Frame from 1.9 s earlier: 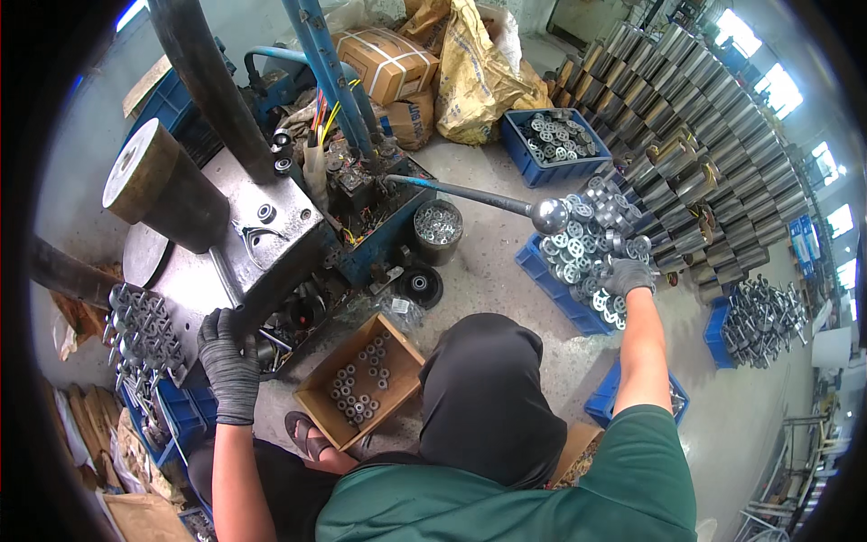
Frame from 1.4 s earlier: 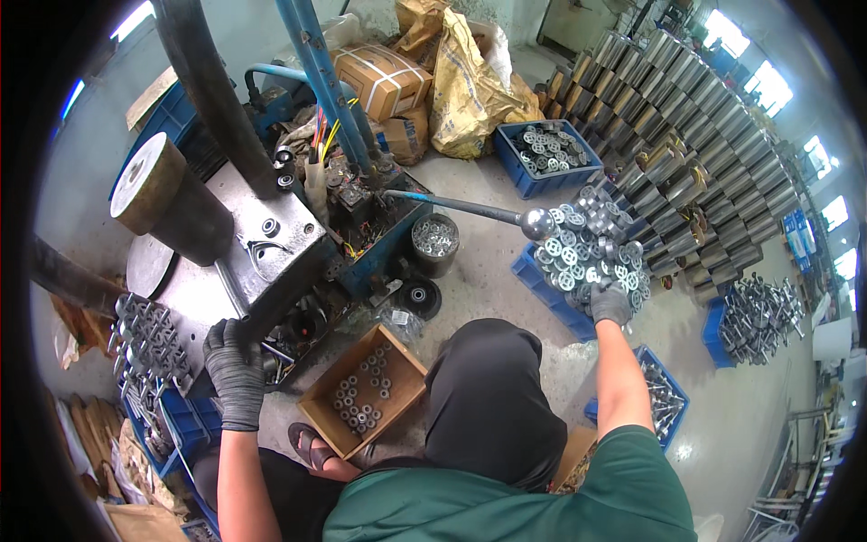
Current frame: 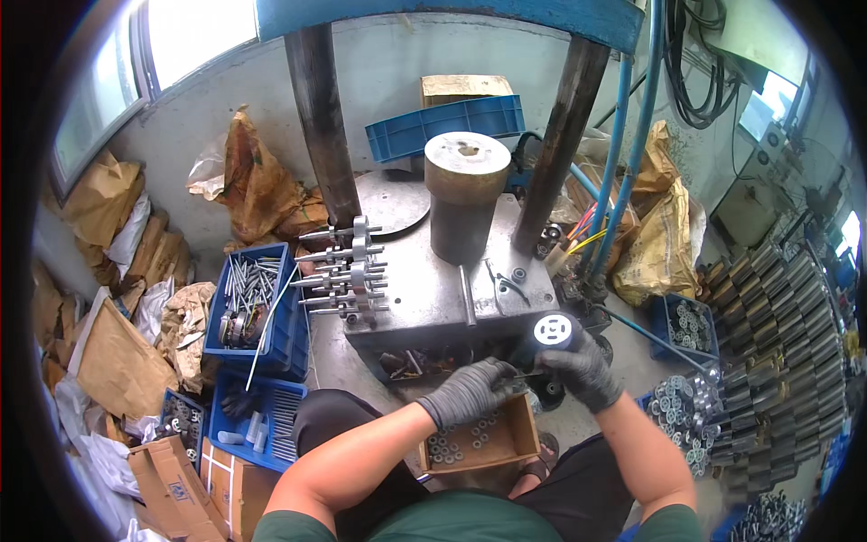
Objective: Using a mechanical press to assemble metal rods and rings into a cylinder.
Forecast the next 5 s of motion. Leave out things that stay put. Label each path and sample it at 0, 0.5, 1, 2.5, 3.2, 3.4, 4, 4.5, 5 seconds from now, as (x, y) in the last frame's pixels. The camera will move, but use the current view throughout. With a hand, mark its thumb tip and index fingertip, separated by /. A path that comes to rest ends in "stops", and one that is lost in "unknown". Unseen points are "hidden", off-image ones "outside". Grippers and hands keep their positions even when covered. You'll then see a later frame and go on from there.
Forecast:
slotted metal rotor disc: (554, 333) (525, 344) (561, 328) (479, 143) (472, 149) stops
steel shaft: (519, 378) (517, 390) (481, 363) (494, 334) (492, 352) (483, 332) (430, 136) (457, 120) (468, 121)
steel sleeve tube: (467, 295) (467, 295) (467, 295) (475, 292) (472, 292) (476, 266) (365, 94) (435, 54) (470, 51)
blue press lever with ball knob: (657, 339) (657, 339) (657, 339) (657, 339) (657, 339) (652, 334) (655, 280) (653, 278) (654, 337)
left hand: (509, 388)/(510, 373) (523, 407)/(527, 399) (500, 395)/(503, 391) (502, 340)/(499, 340) (495, 350)/(494, 344) (487, 340)/(487, 327) (435, 137)/(420, 114) (457, 109)/(456, 93) (472, 113)/(465, 94)
right hand: (545, 359)/(543, 323) (516, 366)/(517, 328) (555, 346)/(561, 310) (472, 147)/(488, 136) (663, 324)/(664, 310) (685, 355)/(687, 343) (690, 200)/(706, 177) (688, 209)/(689, 206) (690, 326)/(697, 301)

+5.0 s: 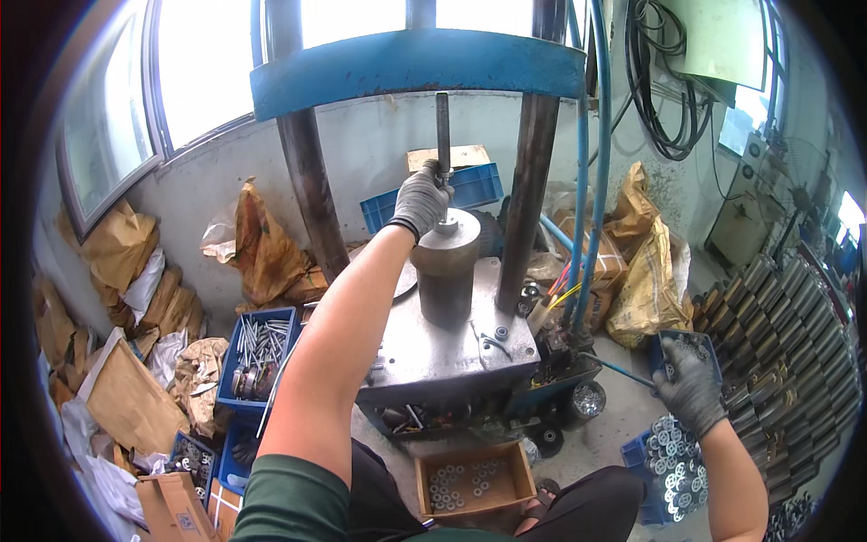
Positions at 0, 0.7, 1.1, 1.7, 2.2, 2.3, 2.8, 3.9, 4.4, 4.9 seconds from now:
steel sleeve tube: (443, 130) (441, 134) (443, 132) (444, 138) (440, 143) (449, 142) (444, 141) (441, 154) stops
blue press lever with ball knob: (634, 377) (617, 385) (614, 396) (616, 398) (628, 344) (632, 333) (621, 398) (622, 395) stops
left hand: (447, 190)/(440, 173) (449, 195)/(451, 197) (452, 193)/(450, 196) (451, 194)/(450, 193) (452, 201)/(450, 196) (458, 196)/(456, 194) (436, 183)/(441, 179) (441, 188)/(447, 192) stops
right hand: (663, 362)/(668, 336) (636, 425)/(634, 415) (627, 451)/(634, 449) (631, 446)/(638, 446) (671, 296)/(673, 284) (670, 265)/(674, 249) (638, 444)/(637, 438) (640, 442)/(634, 431) (640, 439)/(634, 430) (646, 426)/(642, 416)

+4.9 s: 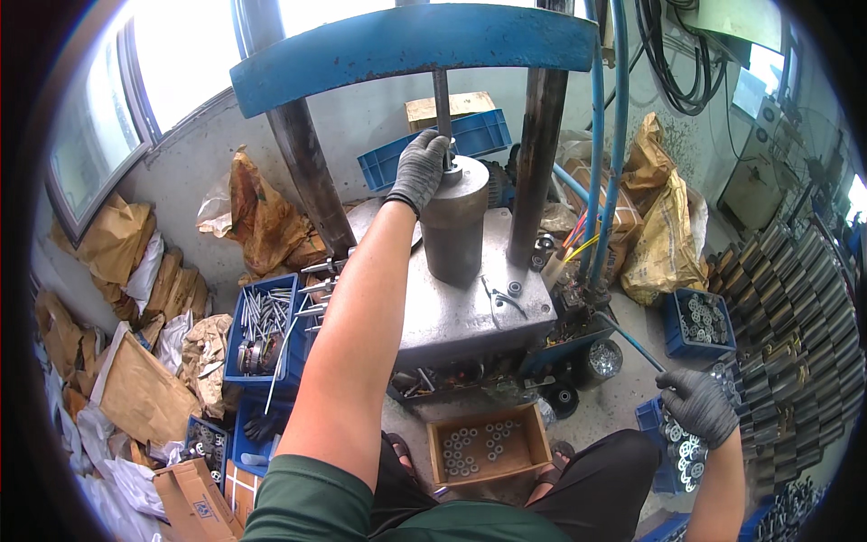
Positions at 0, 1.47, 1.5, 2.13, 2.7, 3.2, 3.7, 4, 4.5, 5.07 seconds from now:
slotted metal rotor disc: (451, 173) (486, 375) (487, 378) (489, 374) (444, 415) (376, 358) stops
steel shaft: (448, 154) (485, 348) (484, 351) (487, 359) (429, 395) (361, 359) (363, 354) (355, 359) stops
steel sleeve tube: (442, 102) (469, 271) (462, 278) (469, 309) stops
blue press lever with ball knob: (643, 354) (655, 296) (654, 299) (654, 341) stops
left hand: (443, 138)/(450, 141) (486, 315)/(495, 312) (484, 322)/(494, 325) (483, 334)/(487, 342) (451, 404)/(449, 396) (341, 346)/(348, 351) (344, 350)/(352, 351) (266, 372)/(271, 373) (317, 449)/(318, 452) (328, 454)/(324, 458)
right hand: (667, 396)/(664, 384) (688, 233)/(691, 233) (688, 245)/(691, 243) (547, 368)/(549, 354) (525, 396)/(525, 388) (526, 403)/(525, 393) (535, 400)/(533, 390) (552, 387)/(547, 377) (576, 383)/(573, 373) (565, 395)/(568, 385)

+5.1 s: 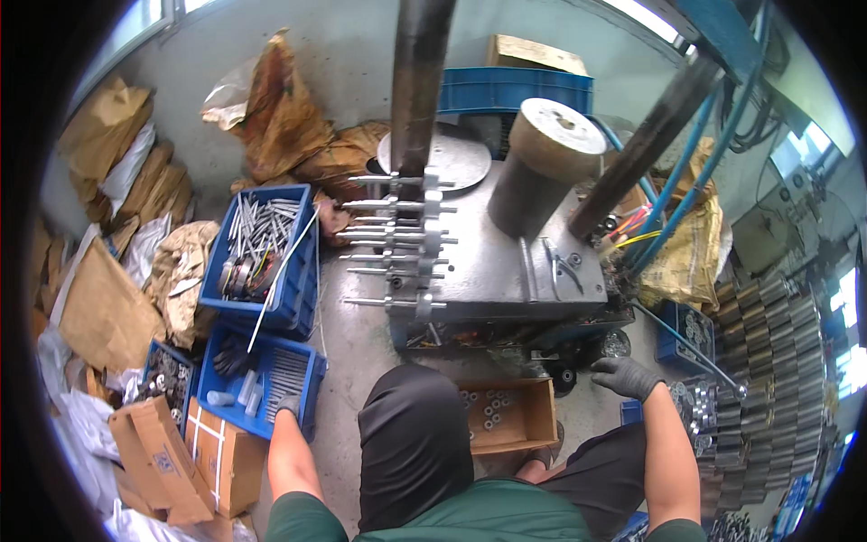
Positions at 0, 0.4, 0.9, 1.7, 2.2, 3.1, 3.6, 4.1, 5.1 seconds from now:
steel shaft: hidden hidden (327, 277) (554, 317) (568, 314) (576, 340) (582, 355) (590, 347) (600, 332)
small ball bearing ring: hidden hidden hidden hidden hidden (624, 313) (606, 324) (605, 325) (622, 315)
left hand: (305, 393)/(297, 396) (281, 386)/(279, 388) (354, 309)/(350, 249) (552, 352)/(556, 333) (566, 350)/(569, 332) (571, 364)/(579, 354) (577, 378)/(580, 369) (576, 375)/(578, 362) (573, 354)/(575, 339)
right hand: (594, 380)/(594, 370) (594, 385)/(594, 376) (561, 419)/(558, 410) (479, 423)/(475, 419) (501, 431)/(495, 421) (644, 308)/(626, 297) (621, 328)/(607, 311) (615, 321)/(599, 315) (637, 309)/(616, 306)

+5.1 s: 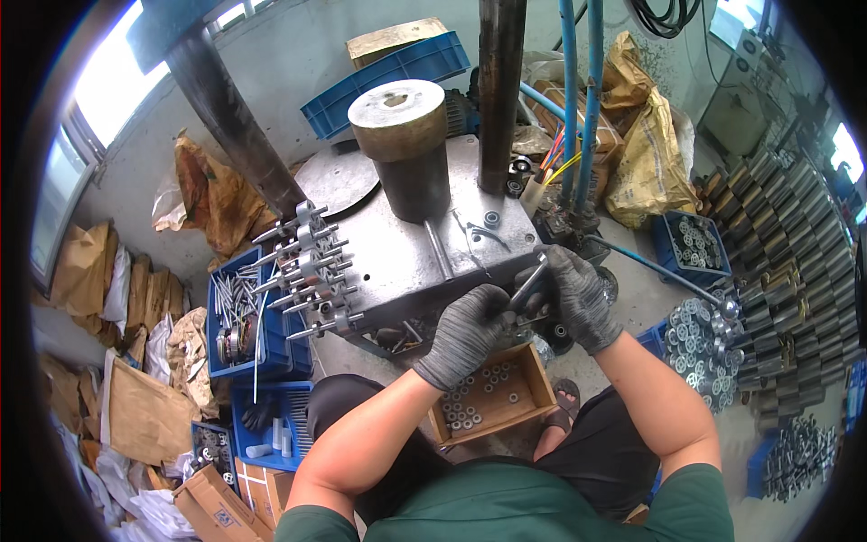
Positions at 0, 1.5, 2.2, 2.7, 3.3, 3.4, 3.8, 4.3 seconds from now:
steel shaft: (527, 287) (545, 288) (540, 206) (564, 225) hidden hidden hidden hidden
small ball bearing ring: (542, 262) (561, 257) (572, 227) (578, 209) hidden hidden hidden hidden
left hand: (509, 319)/(506, 302) (468, 277)/(465, 251) (471, 348)/(464, 332) (439, 326)/(439, 314) (456, 370)/(454, 355) (453, 376)/(453, 358) (444, 377)/(443, 362) (434, 378)/(433, 365)
right hand: (552, 249)/(535, 252) (554, 255)/(540, 257) (542, 203)/(538, 187) (562, 213)/(554, 210) (669, 375)/(675, 372) (687, 393)/(692, 388) (715, 404)/(720, 398) (712, 373)/(711, 371)

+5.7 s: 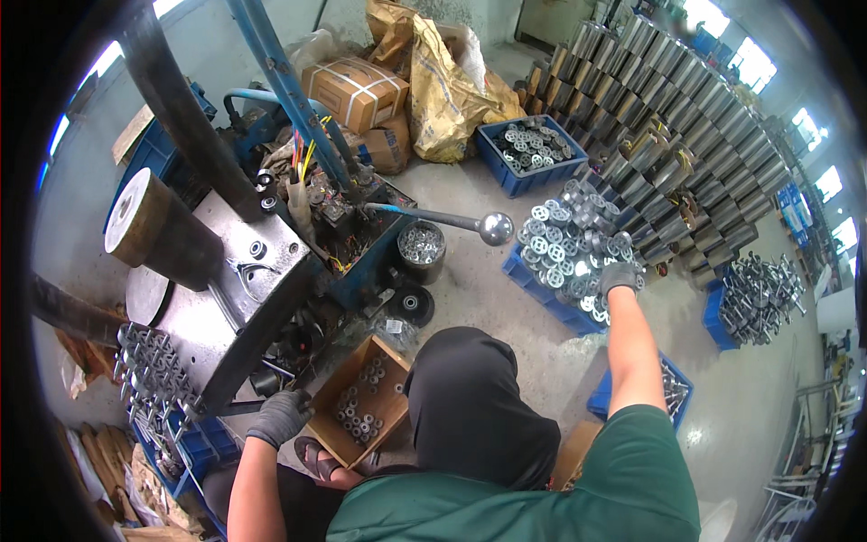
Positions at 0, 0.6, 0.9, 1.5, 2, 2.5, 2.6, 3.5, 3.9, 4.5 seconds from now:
steel shaft: hidden hidden hidden hidden hidden (305, 369) (284, 365) (271, 353) (275, 364) (286, 374)
slotted metal rotor disc: hidden hidden hidden (621, 287) (560, 304) (275, 368) (261, 367) (238, 362) (258, 370) (271, 382)
left hand: (324, 404)/(317, 392) (314, 412)/(308, 401) (315, 410)/(309, 399) (314, 415)/(310, 403) (330, 406)/(326, 384) (284, 389)/(274, 343) (270, 382)/(263, 348) (207, 359)/(246, 350) (234, 366)/(268, 356) (263, 385)/(278, 361)
right hand: (629, 266)/(631, 252) (615, 283)/(620, 268) (609, 284)/(618, 271) (612, 286)/(626, 283) (551, 314)/(562, 303) (305, 394)/(290, 360) (291, 393)/(275, 361) (278, 358)/(271, 340) (286, 366)/(276, 352) (291, 396)/(289, 370)

